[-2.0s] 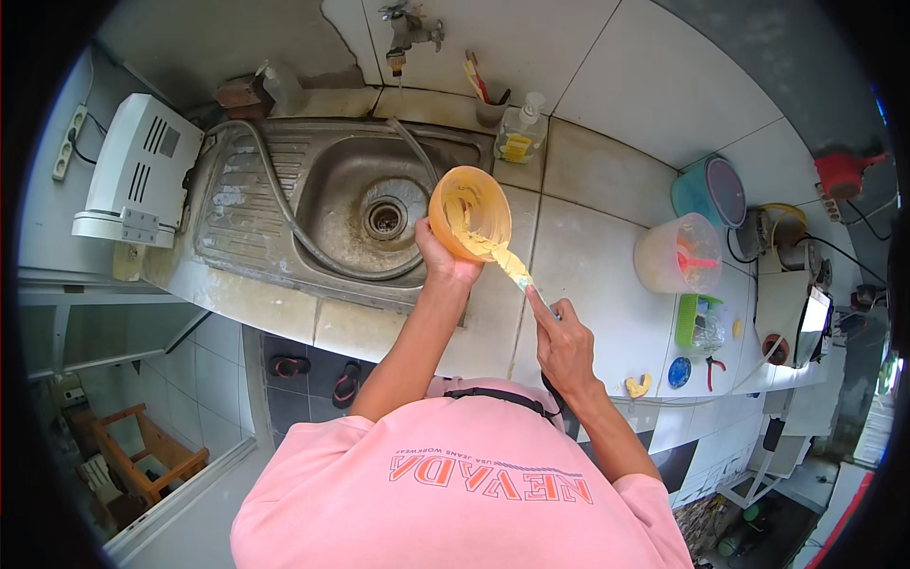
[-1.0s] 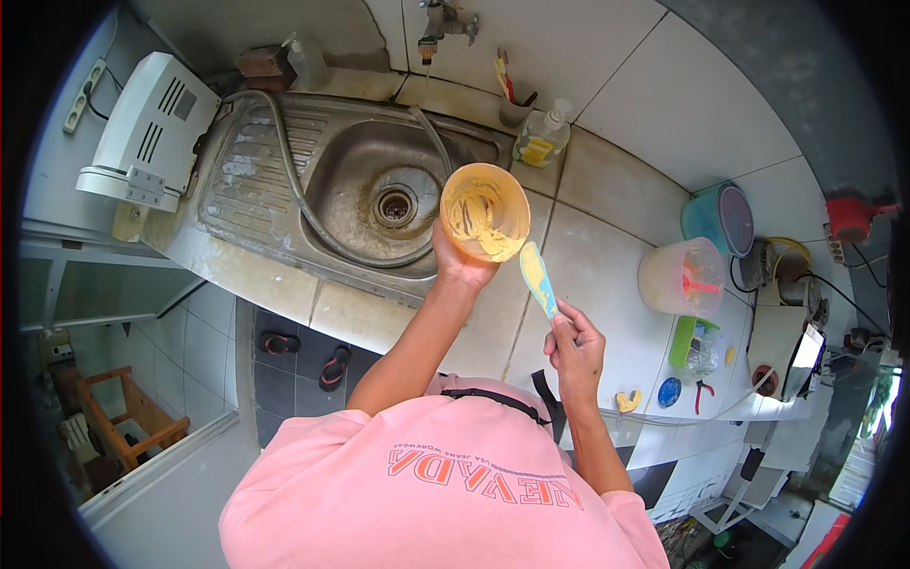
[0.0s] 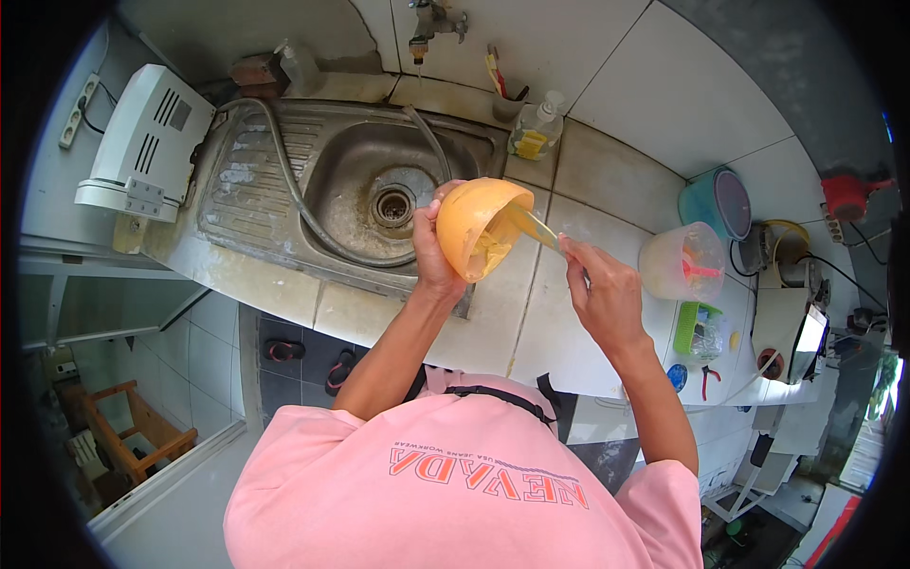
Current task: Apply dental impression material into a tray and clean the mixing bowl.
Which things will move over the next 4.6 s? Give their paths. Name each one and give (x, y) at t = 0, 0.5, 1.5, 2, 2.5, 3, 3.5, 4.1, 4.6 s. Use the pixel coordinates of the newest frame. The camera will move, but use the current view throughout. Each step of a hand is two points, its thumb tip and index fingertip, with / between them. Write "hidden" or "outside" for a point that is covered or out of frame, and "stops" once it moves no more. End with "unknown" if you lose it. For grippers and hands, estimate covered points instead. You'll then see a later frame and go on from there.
orange mixing bowl: (481, 228) (477, 233) (478, 233) (479, 237) (476, 240) (500, 233) (535, 239) (562, 303) (583, 394)
light blue mixing spatula: (549, 238) (505, 258) (507, 260) (510, 270) (491, 294) (534, 249) (564, 261) (613, 319) (589, 431)
left hand: (436, 198)/(469, 183) (431, 211)/(459, 199) (434, 215)/(461, 203) (439, 221)/(465, 209) (434, 221)/(460, 203) (469, 194)/(504, 206) (493, 186)/(539, 206) (543, 260)/(577, 269) (572, 365)/(598, 368)
right hand: (572, 257)/(568, 238) (534, 278)/(525, 259) (522, 264)/(526, 268) (522, 283)/(521, 293) (499, 295)/(489, 311) (561, 256)/(553, 242) (608, 294)/(597, 278) (617, 360)/(627, 335) (591, 450)/(599, 435)

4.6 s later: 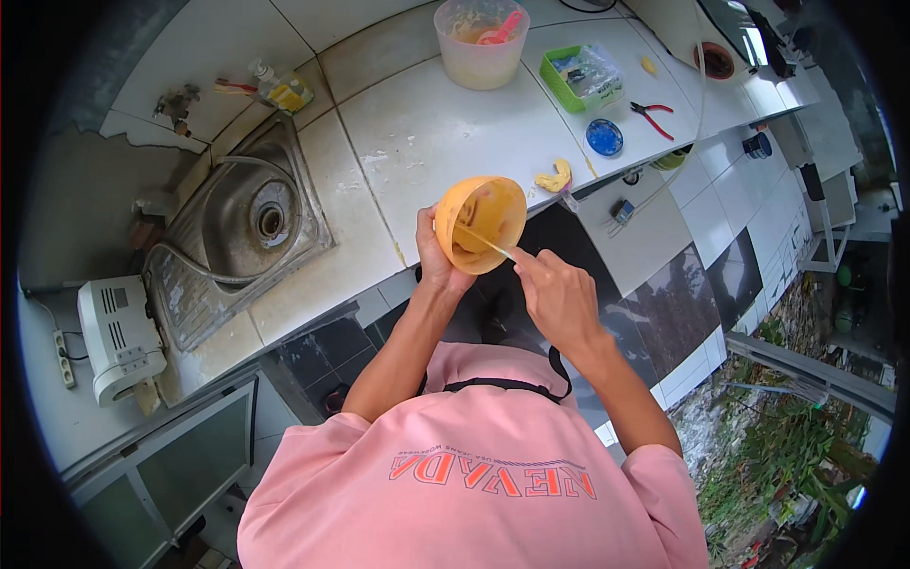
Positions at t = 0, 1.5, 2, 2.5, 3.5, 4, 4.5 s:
orange mixing bowl: (479, 223) (502, 107) (582, 154) (575, 193) (595, 194) (589, 186) (627, 188)
light blue mixing spatula: (499, 250) (592, 163) (647, 165) (643, 191) (665, 214) (657, 218) (673, 191)
left hand: (435, 207)/(470, 188) (443, 122)/(467, 78) (533, 163)/(550, 125) (546, 211)/(546, 181) (558, 208)/(565, 174) (559, 223)/(557, 163) (579, 198)/(601, 150)
right hand: (523, 268)/(517, 246) (623, 184)/(601, 166) (676, 157)/(664, 146) (663, 176)/(648, 184) (681, 210)/(668, 207) (685, 220)/(682, 211) (696, 171)/(687, 173)

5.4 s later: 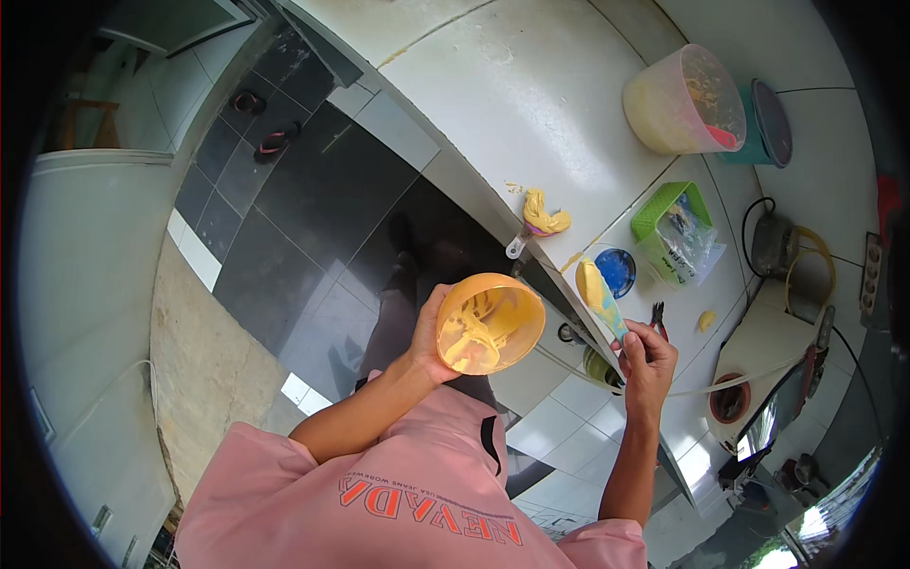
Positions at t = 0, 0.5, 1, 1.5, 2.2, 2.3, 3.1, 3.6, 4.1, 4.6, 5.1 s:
orange mixing bowl: (489, 323) (486, 303) (467, 324) (455, 323) (436, 319) (435, 319) hidden hidden (417, 317) (422, 316) (421, 305)
light blue mixing spatula: (607, 309) (588, 257) (581, 249) (592, 254) (598, 263) (600, 264) (591, 245) (583, 233) (594, 237) (588, 234) (636, 231)
left hand: (448, 283)/(490, 288) (447, 264)/(494, 255) (432, 288)/(473, 278) (420, 288)/(461, 277) (399, 285)/(446, 274) (398, 285)/(445, 275) unknown
right hand: (624, 334)/(617, 321) (602, 283)/(603, 262) (601, 278)/(599, 260) (603, 284)/(605, 264) (617, 287)/(614, 269) (620, 288)/(617, 269) (612, 273)/(607, 248) (614, 262)/(607, 238) (622, 262)/(615, 240) (619, 258)/(610, 237) (645, 266)/(649, 246)

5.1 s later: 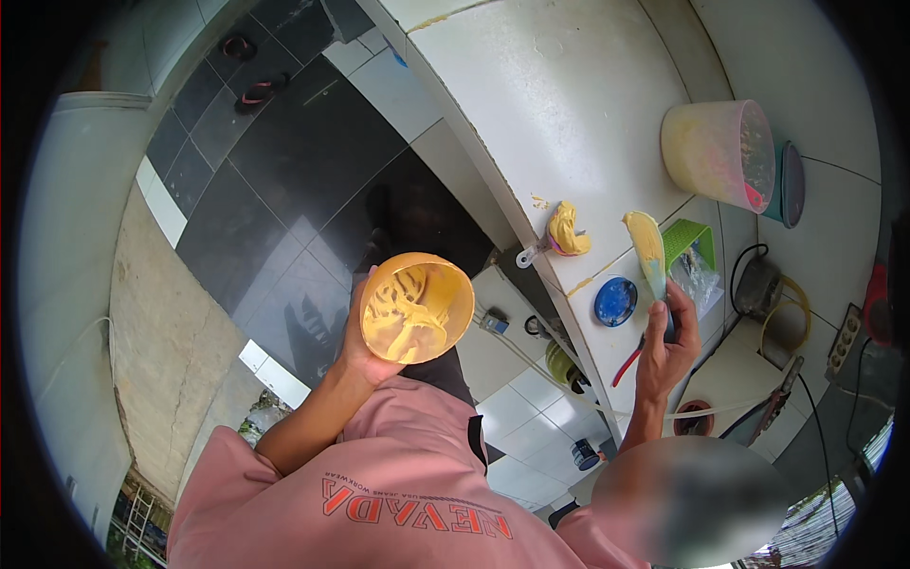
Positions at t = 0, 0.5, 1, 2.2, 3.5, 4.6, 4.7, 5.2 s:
orange mixing bowl: (417, 307) (496, 296) (539, 331) (596, 324) (546, 227) (598, 121) (599, 115) (603, 89)
light blue mixing spatula: (653, 267) (593, 302) (589, 313) (603, 372) (545, 351) (655, 339) (658, 338) (692, 347)
left hand: (369, 273)/(412, 272) (429, 237)/(500, 235) (468, 204)/(572, 211) (557, 221)/(630, 240) (467, 166)/(551, 134) (553, 66)/(597, 90) (557, 61)/(601, 89) (515, 79)/(551, 122)
right hand: (655, 303)/(663, 285) (612, 357)/(621, 329) (612, 341)/(611, 333) (622, 413)/(633, 393) (533, 386)/(556, 374) (648, 377)/(651, 343) (651, 381)/(654, 348) (689, 386)/(692, 357)

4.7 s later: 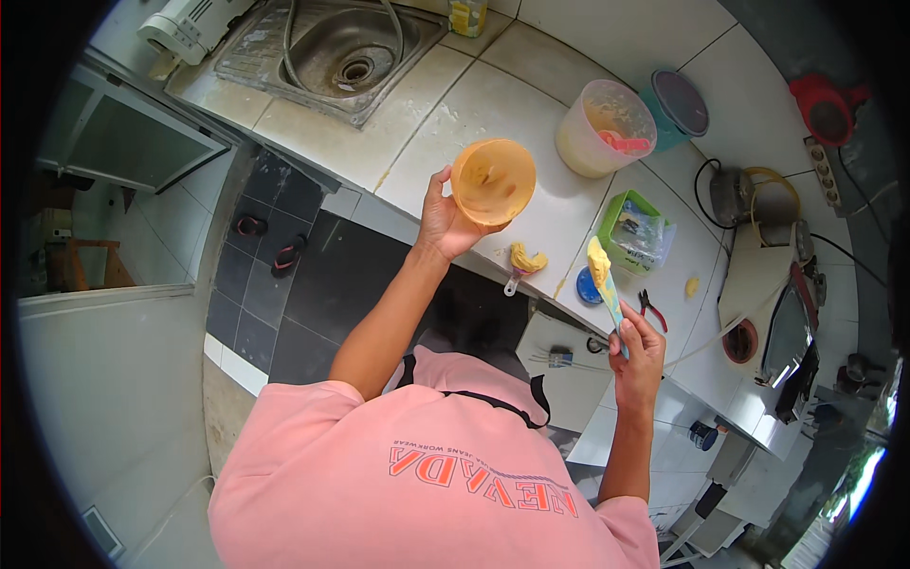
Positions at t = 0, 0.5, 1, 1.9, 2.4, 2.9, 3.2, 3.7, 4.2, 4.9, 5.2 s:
light blue mixing spatula: (609, 290) (643, 281) (638, 264) (615, 243) (611, 253) (677, 251) (669, 264) (670, 269) (660, 247) (647, 260) (659, 250)
dental impression tray with yellow paste: (525, 262) (525, 262) (528, 261) (524, 271) (498, 290) (508, 293) (526, 286) (515, 285) (490, 292) (461, 322) (453, 338)
left hand: (449, 172)/(490, 163) (449, 181)/(488, 193) (499, 279)/(506, 282) (476, 242)/(493, 266) (472, 250)/(479, 282) (466, 250)/(484, 278) (470, 246)/(492, 274) (469, 245)/(486, 275) (465, 250)/(478, 280) (457, 268)/(473, 291) (451, 279)/(468, 298)
right hand: (619, 320)/(612, 298) (658, 309)/(652, 288) (656, 283)/(645, 268) (665, 272)/(659, 253) (663, 279)/(661, 260) (709, 272)/(708, 251) (705, 282)/(702, 263) (716, 286)/(711, 263) (725, 270)/(709, 243) (710, 277)/(688, 251) (725, 272)/(703, 244)

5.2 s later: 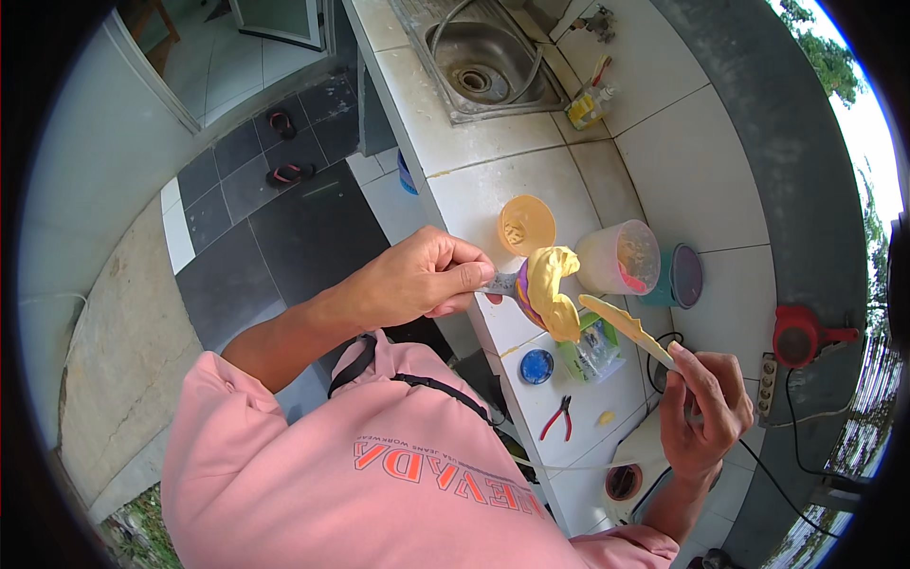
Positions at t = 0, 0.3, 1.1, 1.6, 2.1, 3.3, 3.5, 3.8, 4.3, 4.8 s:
light blue mixing spatula: (644, 340) (632, 340) (628, 358) (618, 347) (621, 344) (608, 334) (610, 335) (623, 344) (571, 362) (621, 361)
dental impression tray with yellow paste: (543, 292) (538, 294) (528, 295) (527, 295) (522, 290) (517, 296) (513, 297) (493, 304) (478, 313) (468, 308)
left hand: (494, 273)/(488, 297) (485, 278)/(480, 301) (474, 279)/(472, 301) (474, 278)/(473, 301) (472, 273)/(469, 299) (462, 274)/(462, 301) (457, 274)/(458, 302) (447, 274)/(451, 302) (436, 280)/(438, 305) (437, 269)/(441, 299)
right hand: (677, 379)/(680, 345) (664, 376)/(664, 341) (664, 396)/(666, 357) (661, 381)/(652, 341) (664, 376)/(652, 337) (657, 360)/(645, 319) (659, 362)/(648, 322) (658, 376)/(659, 340) (612, 389)/(612, 355) (634, 389)/(646, 362)

